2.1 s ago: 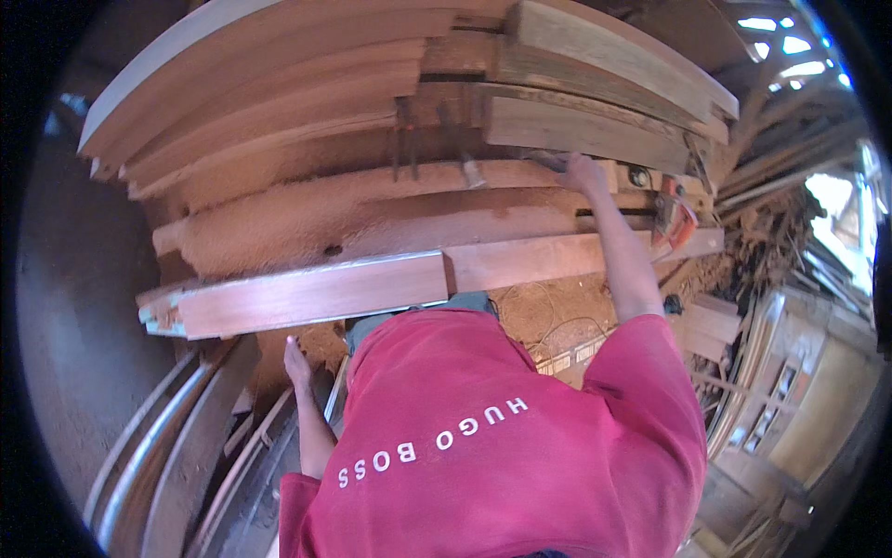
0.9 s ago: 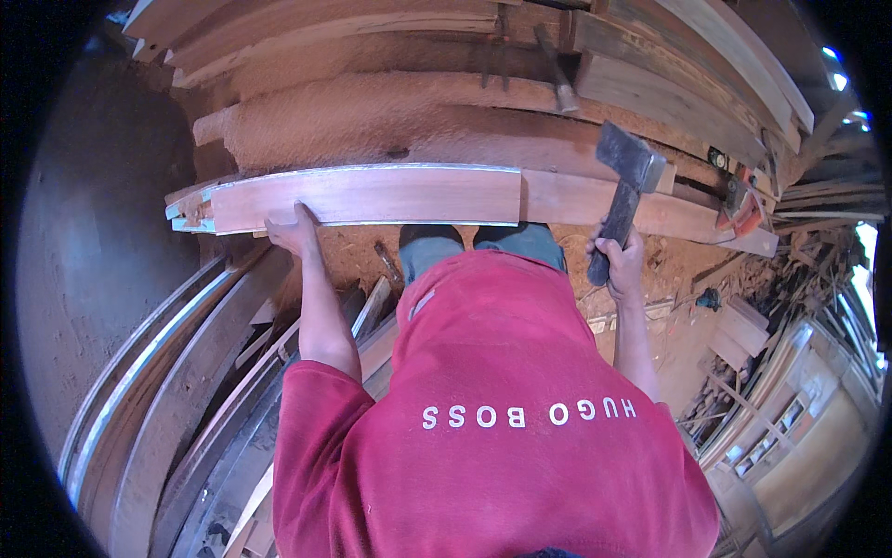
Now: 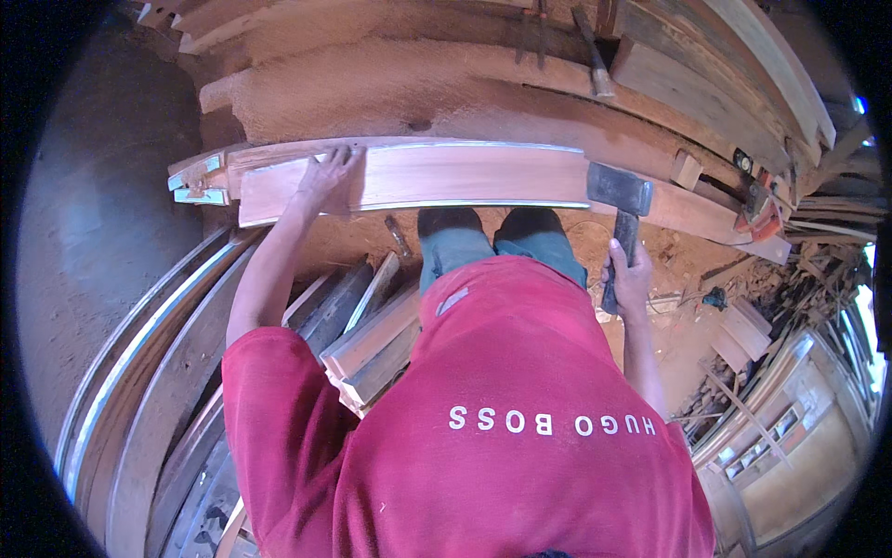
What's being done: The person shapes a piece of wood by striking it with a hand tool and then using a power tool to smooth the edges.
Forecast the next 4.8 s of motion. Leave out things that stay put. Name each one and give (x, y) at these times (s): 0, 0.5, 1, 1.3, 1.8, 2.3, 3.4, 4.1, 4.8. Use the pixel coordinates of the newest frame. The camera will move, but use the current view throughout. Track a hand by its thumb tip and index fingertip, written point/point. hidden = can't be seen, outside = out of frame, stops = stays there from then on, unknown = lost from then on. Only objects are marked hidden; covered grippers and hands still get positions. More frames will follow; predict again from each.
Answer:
steel hatchet with dark handle: (626, 215) (566, 179) (501, 152) (490, 149) (496, 154) (499, 146) (489, 132) (492, 153) (490, 152)
short wooden plank with pale painted edges: (418, 176) (436, 166) (424, 162) (423, 163) (425, 158) (427, 156) (428, 155) stops
left hand: (338, 213)/(361, 144) (387, 202)/(396, 150) (381, 185)/(392, 147) (383, 188)/(394, 141) (383, 184)/(394, 139) (384, 185)/(394, 139) (382, 185)/(393, 139) (386, 174)/(391, 145) (389, 182)/(398, 141)
right hand: (612, 243)/(614, 247) (570, 215)/(577, 198) (522, 180)/(516, 149) (494, 169)/(494, 146) (508, 173)/(505, 147) (509, 169)/(503, 141) (511, 150)/(509, 122) (512, 167)/(516, 142) (508, 169)/(518, 143)

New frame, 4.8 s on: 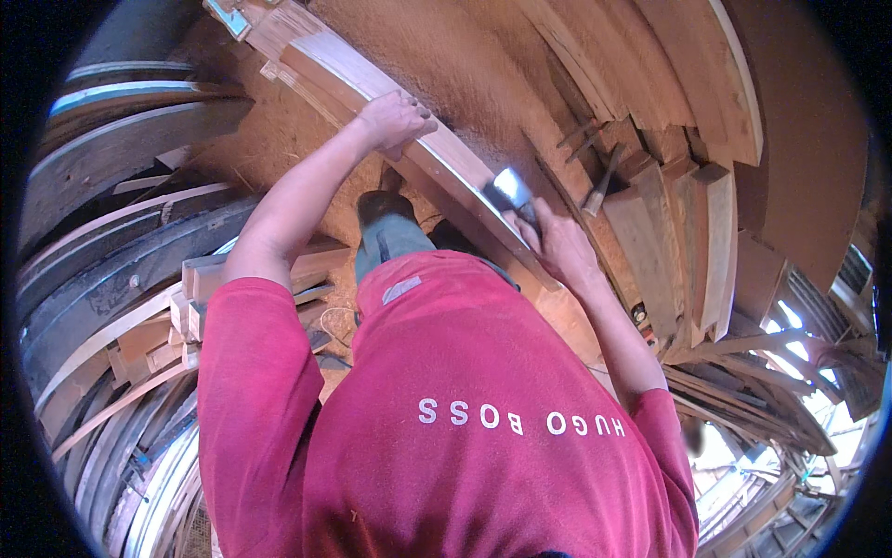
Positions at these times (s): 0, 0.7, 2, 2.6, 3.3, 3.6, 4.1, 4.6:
steel hatchet with dark handle: (514, 198) (527, 197) (514, 204) (521, 199) (547, 217) (536, 228) (539, 215) (531, 210)
left hand: (390, 150)/(427, 125) (402, 147)/(429, 127) (400, 148)/(431, 126) (401, 148)/(425, 129) (399, 151)/(431, 129) (409, 148)/(437, 128) stops
right hand: (522, 220)/(537, 208) (527, 227)/(538, 209) (522, 223)/(537, 216) (525, 226)/(538, 213) (546, 244)/(561, 239) (541, 248)/(556, 238) (542, 242)/(555, 230) (535, 241)/(547, 229)

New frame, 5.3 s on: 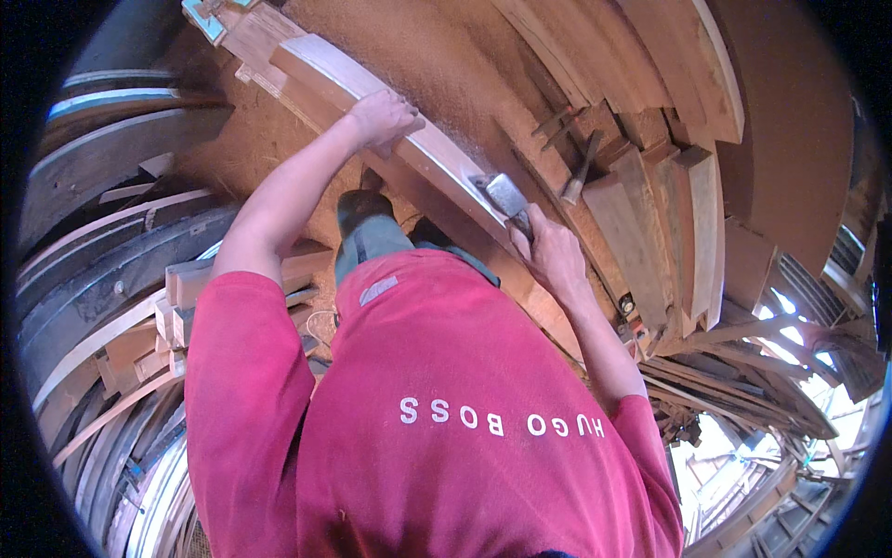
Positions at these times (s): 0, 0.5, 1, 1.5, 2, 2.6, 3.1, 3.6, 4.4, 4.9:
steel hatchet with dark handle: (509, 202) (521, 212) (522, 222) (503, 91) (488, 83) (485, 50) (359, 23) (346, 13) (332, 17) (334, 0)
short wooden plank with pale painted edges: (418, 153) (424, 152) (427, 151) (409, 161) (392, 157) (375, 135) (350, 123) (351, 112) stops
left hand: (380, 150)/(415, 123) (385, 144)/(416, 123) (386, 148)/(420, 125) (361, 195)/(400, 150) (434, 213)/(484, 190) (355, 103)/(352, 78) (291, 58)/(280, 53) stops
right hand: (517, 230)/(529, 216) (524, 235)/(540, 228) (530, 242)/(540, 230) (508, 116)/(520, 92) (494, 117)/(507, 88) (470, 76)/(477, 68) (348, 29)/(359, 26) (334, 24)/(346, 17) (329, 22)/(343, 19) (321, 13)/(335, 9)

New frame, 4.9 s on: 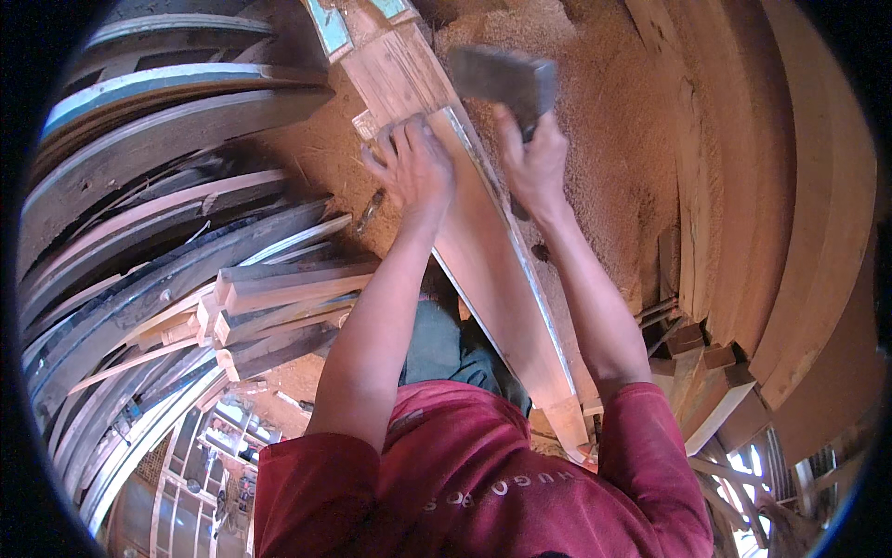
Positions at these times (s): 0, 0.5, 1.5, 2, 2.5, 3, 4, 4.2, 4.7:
steel hatchet with dark handle: (516, 100) (493, 113) (494, 108) (504, 104) (508, 131) (524, 111) (541, 222) (565, 290) (576, 296)
short wooden plank with pale painted edges: (479, 247) (478, 252) (478, 254) (478, 250) (476, 251) (476, 248) (476, 267) (486, 277) (496, 297)
left hand: (430, 136)/(420, 116) (428, 138)/(418, 120) (428, 137)/(417, 122) (428, 137)/(417, 120) (427, 137)/(416, 121) (427, 138)/(415, 122) (422, 136)/(407, 120) (423, 130)/(405, 112) (476, 200)/(466, 175)
right hand: (494, 118)/(510, 110) (489, 129)/(508, 117) (487, 121)/(503, 110) (489, 122)/(503, 116) (501, 143)/(515, 141) (501, 134)/(515, 129) (540, 237)/(549, 227) (563, 305)/(572, 289) (571, 308)/(576, 297)

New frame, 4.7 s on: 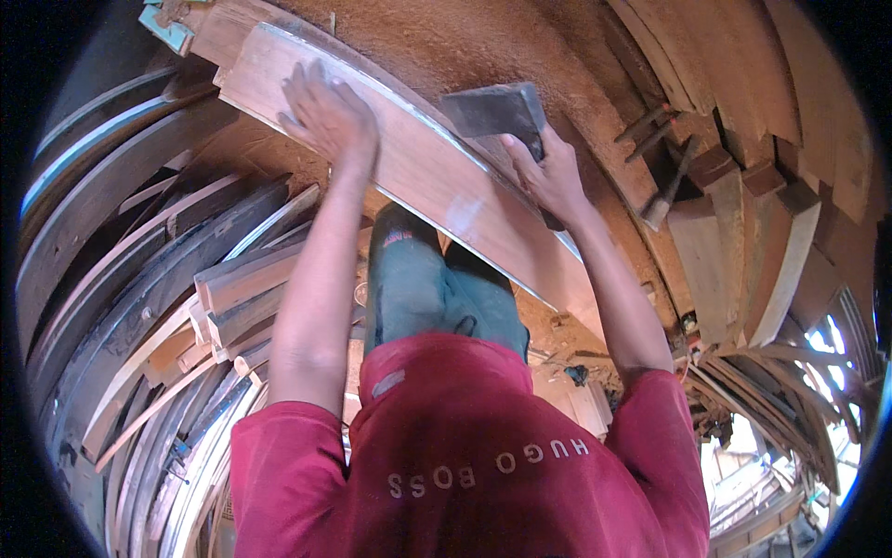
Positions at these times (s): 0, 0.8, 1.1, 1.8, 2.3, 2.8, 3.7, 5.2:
steel hatchet with dark handle: (510, 123) (460, 91) (462, 91) (501, 110) (490, 88) (480, 106) (504, 125) (486, 114)
right hand: (508, 138)/(515, 128) (458, 105)/(467, 89) (469, 106)/(483, 96) (501, 121)/(505, 108) (488, 112)/(495, 102) (485, 123)/(493, 109) (508, 136)/(513, 126) (487, 128)/(499, 122)

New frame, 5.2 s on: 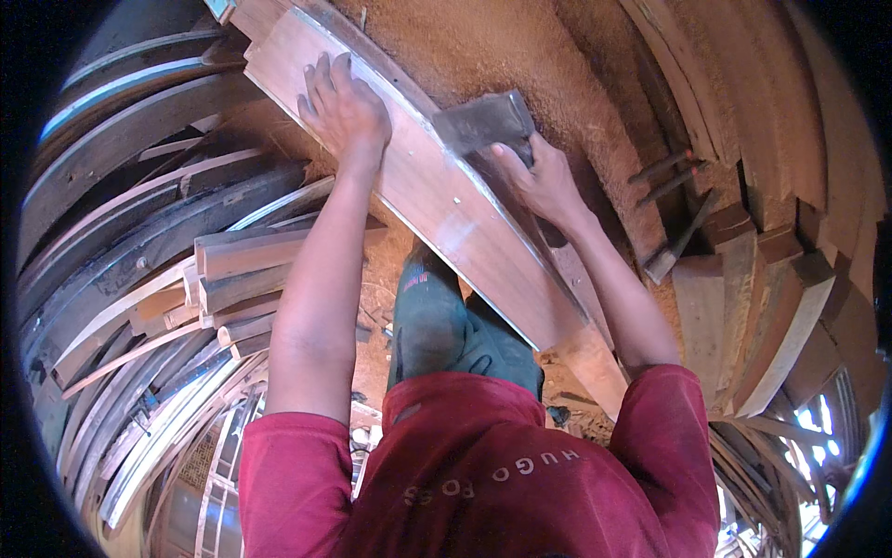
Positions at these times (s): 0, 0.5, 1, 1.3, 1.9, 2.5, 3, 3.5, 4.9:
steel hatchet with dark handle: (499, 131) (517, 132) (519, 128) (522, 123) (510, 141) (517, 153) (528, 154) (534, 121) (518, 164)
right hand: (496, 146)/(512, 142) (515, 155)/(522, 144) (512, 154)/(519, 139) (509, 153)/(519, 130) (507, 157)/(515, 140) (526, 161)/(531, 154) (526, 164)/(533, 158) (520, 147)/(528, 143) (519, 179)/(525, 163)

